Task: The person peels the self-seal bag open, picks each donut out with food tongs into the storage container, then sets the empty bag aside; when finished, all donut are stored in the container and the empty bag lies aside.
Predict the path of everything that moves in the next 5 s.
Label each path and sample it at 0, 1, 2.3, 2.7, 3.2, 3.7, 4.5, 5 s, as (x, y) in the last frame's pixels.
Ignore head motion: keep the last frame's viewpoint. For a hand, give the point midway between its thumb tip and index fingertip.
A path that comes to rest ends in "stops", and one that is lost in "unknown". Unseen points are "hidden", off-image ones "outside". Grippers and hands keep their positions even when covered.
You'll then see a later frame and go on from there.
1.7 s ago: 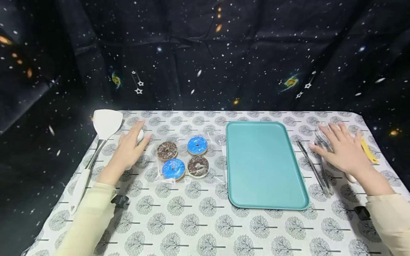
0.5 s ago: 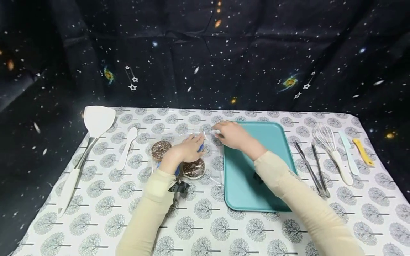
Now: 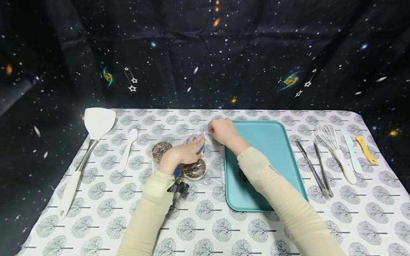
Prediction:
right hand: (208, 131) (209, 138) (212, 142) (207, 147) (217, 147) (209, 154) (207, 160) (218, 161)

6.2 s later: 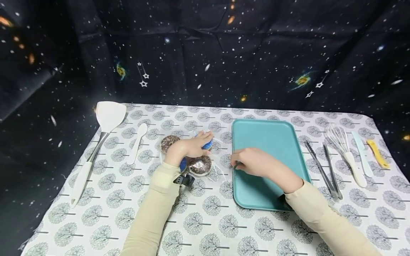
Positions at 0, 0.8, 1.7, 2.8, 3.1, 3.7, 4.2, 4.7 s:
metal food tongs: (325, 170) (325, 170) (325, 170) (325, 170) (325, 169) (325, 156) (282, 151) (257, 150)
left hand: (209, 142) (210, 138) (219, 150) (213, 136) stops
right hand: (232, 167) (243, 167) (253, 170) (322, 168) (323, 174) (327, 165) (284, 152) (255, 150)

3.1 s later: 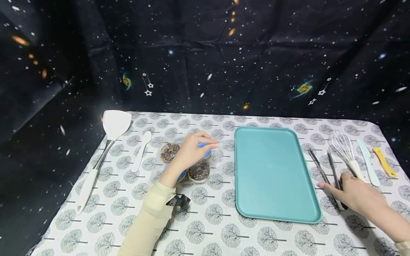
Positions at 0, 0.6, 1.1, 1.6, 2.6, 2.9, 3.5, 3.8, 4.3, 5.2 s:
metal food tongs: (327, 177) (327, 165) (283, 159) (257, 158) (224, 163) (221, 164) (220, 166) (220, 167) (223, 166) (274, 154)
chocolate sprinkled donut with white base: (199, 171) (199, 171) (199, 171) (199, 171) (199, 171) (199, 171) (199, 171) (196, 169) (197, 167) (244, 147)
right hand: (327, 182) (331, 172) (286, 160) (257, 158) (232, 163) (229, 163) (231, 168) (232, 169) (234, 170) (280, 160)

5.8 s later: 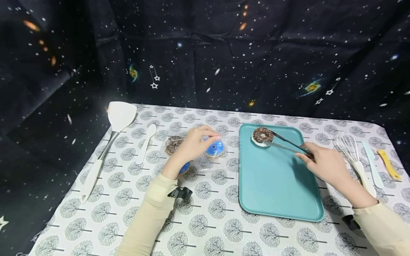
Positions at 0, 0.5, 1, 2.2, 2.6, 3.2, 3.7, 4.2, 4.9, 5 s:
metal food tongs: (290, 146) (282, 142) (280, 141) (245, 152) (238, 150) (234, 150) (235, 152) (236, 152) (267, 158) (272, 159)
blue frosted donut: (215, 148) (215, 148) (215, 148) (215, 148) (215, 148) (210, 146) (211, 147) (212, 147) (238, 149) (244, 147)
right hand: (292, 152) (284, 147) (284, 147) (250, 155) (245, 152) (244, 155) (246, 158) (246, 159) (275, 166) (280, 167)

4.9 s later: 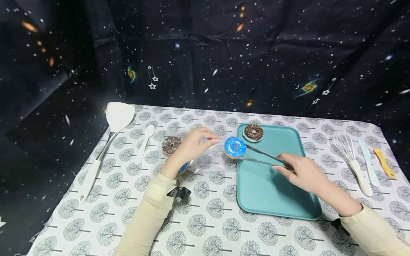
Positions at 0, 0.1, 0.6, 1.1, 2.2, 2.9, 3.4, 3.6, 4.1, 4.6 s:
metal food tongs: (264, 158) (269, 158) (290, 152) (307, 150) (312, 155) (283, 157) (249, 153) (238, 153) (220, 148) (208, 147)
blue frosted donut: (235, 148) (240, 147) (261, 137) (282, 134) (285, 135) stops
right hand: (272, 166) (277, 166) (295, 159) (312, 156) (316, 161) (287, 158) (254, 153) (243, 153) (225, 150) (210, 148)

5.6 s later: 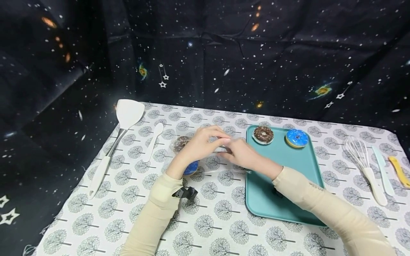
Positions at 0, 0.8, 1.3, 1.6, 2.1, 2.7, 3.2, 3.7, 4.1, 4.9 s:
metal food tongs: (212, 149) (235, 151) (270, 158) (290, 171) (311, 193) (308, 194) (312, 189) (292, 171) (267, 165) (233, 163)
chocolate sprinkled donut with golden base: (184, 146) (217, 149) (238, 150) (255, 159) (271, 180) stops
right hand: (214, 148) (240, 156) (275, 165) (296, 177) (315, 198) (313, 199) (315, 196) (294, 176) (272, 168) (238, 165)

